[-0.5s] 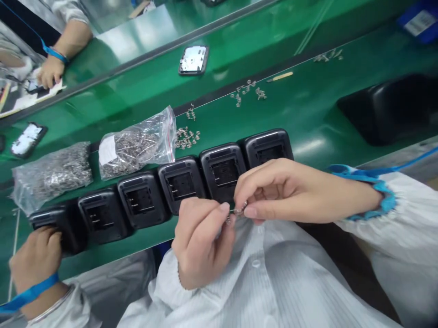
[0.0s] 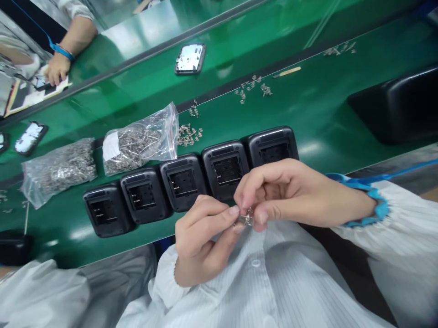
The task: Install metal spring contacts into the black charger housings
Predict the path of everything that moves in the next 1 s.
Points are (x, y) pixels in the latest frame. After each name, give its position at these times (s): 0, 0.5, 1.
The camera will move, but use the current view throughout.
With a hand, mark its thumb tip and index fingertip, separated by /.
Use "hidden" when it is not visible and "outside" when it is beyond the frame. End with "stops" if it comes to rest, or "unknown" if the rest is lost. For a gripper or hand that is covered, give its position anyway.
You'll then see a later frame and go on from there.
small bunch of metal spring contacts: (246, 218) (236, 214) hidden
left hand: (239, 223)/(245, 214) (233, 210)/(231, 200) (176, 142)/(173, 130)
right hand: (250, 217)/(248, 210) (250, 226)/(237, 213) (256, 199)/(250, 207)

